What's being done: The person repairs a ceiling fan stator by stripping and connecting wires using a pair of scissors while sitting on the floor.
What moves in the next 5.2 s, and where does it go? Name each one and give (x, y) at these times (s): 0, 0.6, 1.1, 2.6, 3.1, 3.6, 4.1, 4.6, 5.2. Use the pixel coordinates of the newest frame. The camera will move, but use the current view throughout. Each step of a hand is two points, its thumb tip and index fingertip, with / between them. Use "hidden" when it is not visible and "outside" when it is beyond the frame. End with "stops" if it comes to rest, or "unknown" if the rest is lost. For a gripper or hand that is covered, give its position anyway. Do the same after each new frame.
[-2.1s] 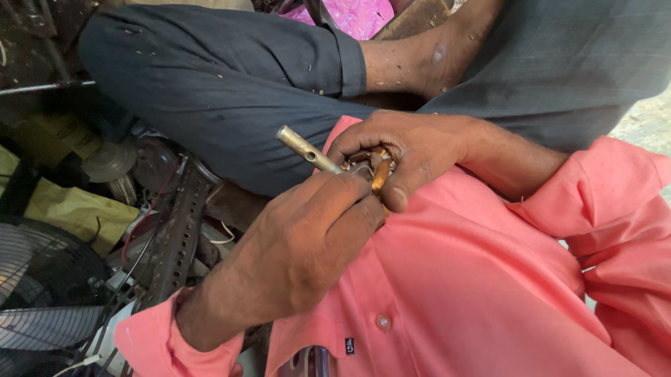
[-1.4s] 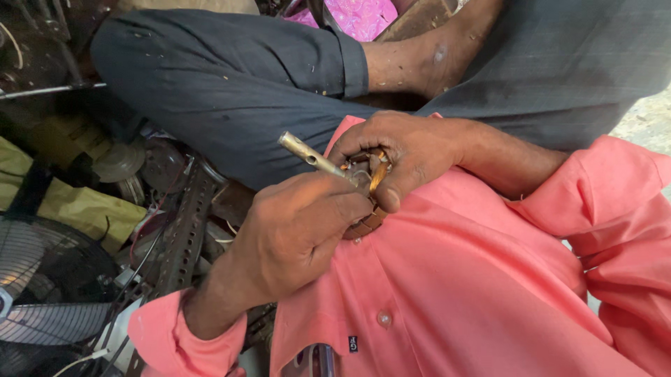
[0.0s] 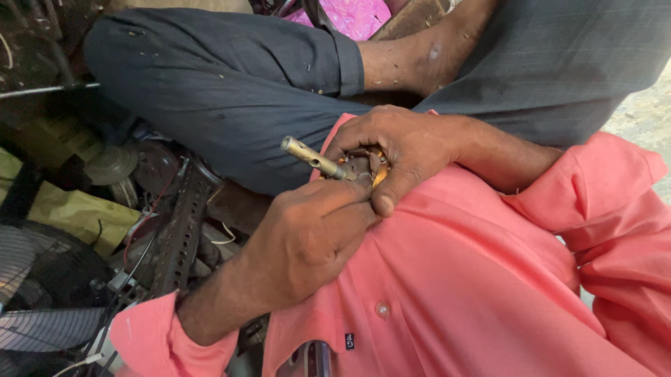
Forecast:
ceiling fan stator with copper coils and metal shaft: (363, 176) (363, 178) (365, 180) (356, 186) (320, 195) (275, 204) (291, 200) (275, 184) (396, 128)
left hand: (367, 229)/(373, 216) (366, 224)/(374, 208) (354, 223)/(370, 215) (337, 205)/(342, 183) (333, 231)/(251, 203) (305, 210)/(221, 198) (309, 203)/(251, 184) (298, 192)/(198, 184) (370, 180)/(349, 155)
right hand: (388, 226)/(327, 175) (384, 220)/(328, 179) (382, 215)/(332, 172) (369, 183)/(335, 165) (386, 163)/(313, 154) (328, 195)/(307, 171) (323, 186)/(306, 170) (316, 166)/(295, 90) (405, 200)/(381, 54)

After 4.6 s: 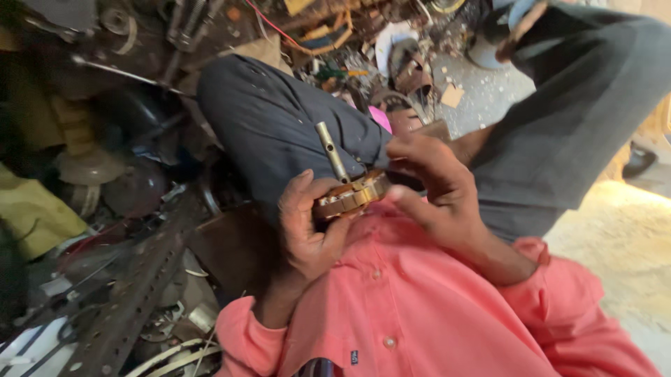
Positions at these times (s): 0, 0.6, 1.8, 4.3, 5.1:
ceiling fan stator with copper coils and metal shaft: (351, 195) (441, 185) (477, 240) (487, 229) (485, 220)
left hand: (355, 210)/(307, 173) (409, 217)/(408, 191) (469, 256)/(479, 244) (493, 14)/outside (469, 231)/(502, 216)
right hand: (390, 189)/(396, 138) (438, 233)/(439, 141) (488, 272)/(469, 195) (499, 259)/(482, 192) (483, 251)/(480, 185)

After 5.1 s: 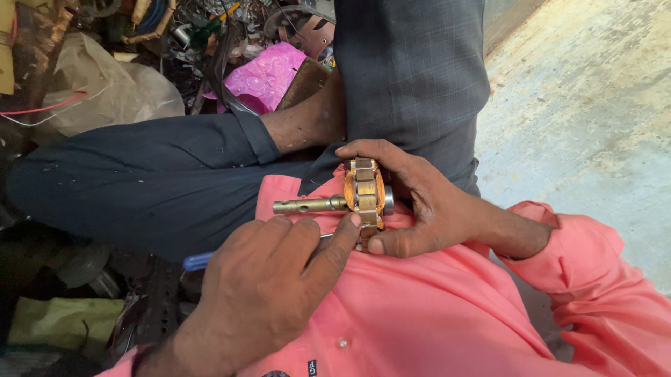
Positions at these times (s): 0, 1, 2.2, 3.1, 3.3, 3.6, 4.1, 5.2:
blue-handled screwdriver: (257, 249) (251, 249) (335, 237) (306, 226) (308, 224) (307, 230) (317, 225) (343, 245)
left hand: (322, 264)/(354, 219) (326, 266)/(351, 221) (345, 229)/(344, 223) (344, 248)/(364, 222) (349, 245)/(366, 221) (344, 252)/(370, 223) (353, 252)/(372, 226) (357, 236)/(352, 224)
right hand: (373, 246)/(344, 154) (370, 248)/(344, 155) (374, 246)/(341, 150) (388, 248)/(344, 151) (386, 246)/(343, 152) (390, 252)/(342, 155) (381, 262)/(346, 158) (373, 259)/(344, 153)

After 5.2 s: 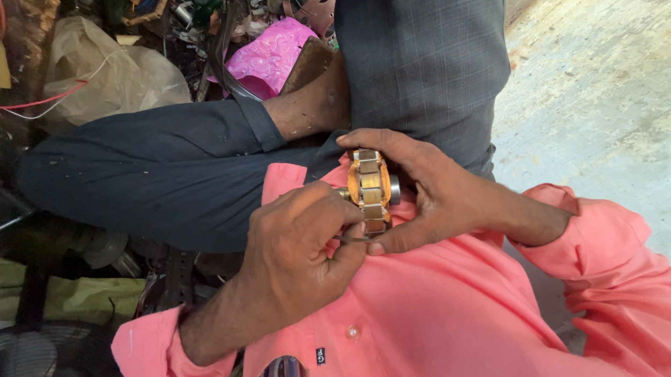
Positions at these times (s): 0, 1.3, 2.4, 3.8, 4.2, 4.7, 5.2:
ceiling fan stator with copper coils and metal shaft: (369, 191) (368, 192) (367, 188) (369, 188) (369, 189) (371, 188) (386, 190)
blue-handled screwdriver: (344, 239) (255, 234) (254, 243) (344, 231) (342, 234) (349, 236) hidden
left hand: (359, 229)/(353, 217) (326, 252)/(346, 206) (330, 249)/(344, 200) (353, 228)/(349, 216) (349, 230)/(350, 217) (353, 237)/(356, 219) (229, 248)/(216, 215)
right hand: (376, 251)/(345, 141) (373, 249)/(344, 138) (372, 248)/(346, 137) (372, 251)/(344, 141) (373, 250)/(344, 141) (374, 250)/(343, 143) (406, 246)/(361, 124)

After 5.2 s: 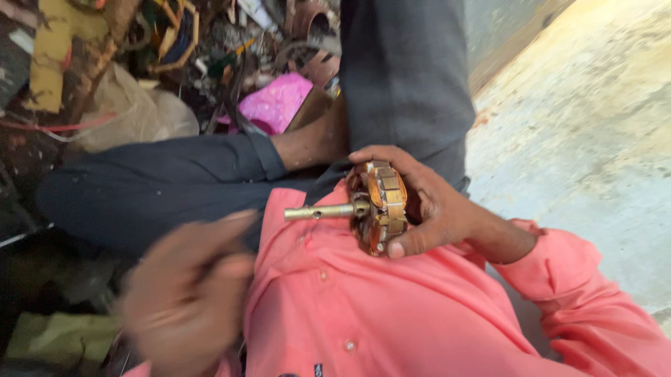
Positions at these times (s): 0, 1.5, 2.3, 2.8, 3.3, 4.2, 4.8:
ceiling fan stator with copper coils and metal shaft: (377, 207) (338, 226) (338, 225) (343, 221) (381, 224) (379, 185) (358, 209)
blue-handled screwdriver: hidden hidden hidden hidden hidden (10, 36) outside
left hand: (240, 251)/(233, 220) (328, 261)/(326, 255) (329, 265)/(324, 256) (263, 275)/(240, 220) (22, 95)/(12, 67) (31, 65)/(23, 29) outside
right hand: (394, 253)/(357, 154) (346, 285)/(308, 181) (344, 282)/(311, 183) (354, 272)/(321, 165) (458, 217)/(322, 174) (430, 180)/(338, 144) (399, 215)/(330, 163)

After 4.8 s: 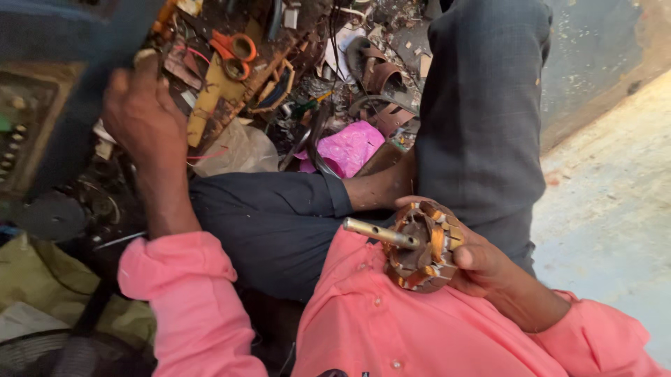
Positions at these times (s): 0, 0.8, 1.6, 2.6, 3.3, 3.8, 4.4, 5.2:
ceiling fan stator with copper coils and metal shaft: (423, 245) (376, 259) (321, 313) (312, 255) (305, 253) (309, 254) (312, 255) (343, 269)
blue-handled screwdriver: (174, 101) (153, 115) (153, 115) (153, 115) (153, 115) (153, 115) (153, 115) hidden
left hand: (159, 88)/(149, 58) (267, 239)/(243, 219) (282, 335)/(273, 314) (237, 235)/(250, 227) (254, 235)/(271, 228) (254, 234)/(270, 229) (240, 252)/(254, 239) (332, 285)/(318, 264)
right hand: (462, 256)/(400, 203) (381, 301)/(370, 203) outside/(328, 227) (374, 240)/(330, 239) (304, 312)/(296, 281) (320, 306)/(308, 295) (333, 295)/(332, 266) (381, 200)/(310, 220)

